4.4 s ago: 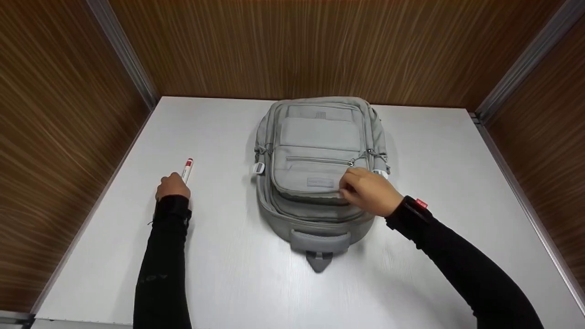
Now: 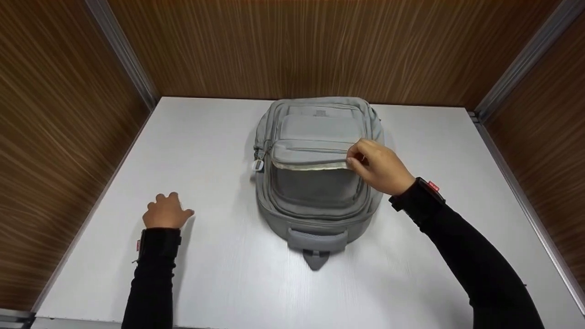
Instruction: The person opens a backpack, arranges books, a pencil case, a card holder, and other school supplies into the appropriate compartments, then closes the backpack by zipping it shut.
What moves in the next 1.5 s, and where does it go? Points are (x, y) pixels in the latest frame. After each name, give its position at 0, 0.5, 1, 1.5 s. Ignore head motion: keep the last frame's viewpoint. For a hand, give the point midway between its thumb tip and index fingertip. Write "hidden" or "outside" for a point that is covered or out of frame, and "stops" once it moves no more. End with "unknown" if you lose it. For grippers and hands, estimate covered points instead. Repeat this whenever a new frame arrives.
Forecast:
small white eraser: hidden hidden (209, 195) (277, 183)
left hand: (191, 203) (186, 206) (213, 196) (275, 180)

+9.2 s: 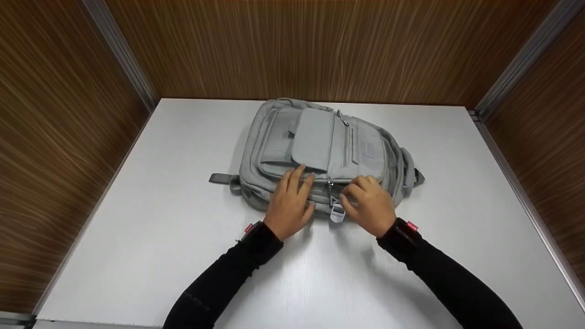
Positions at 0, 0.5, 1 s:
left hand: (319, 187) (331, 191) (326, 190)
right hand: (348, 192) (341, 201) (341, 196)

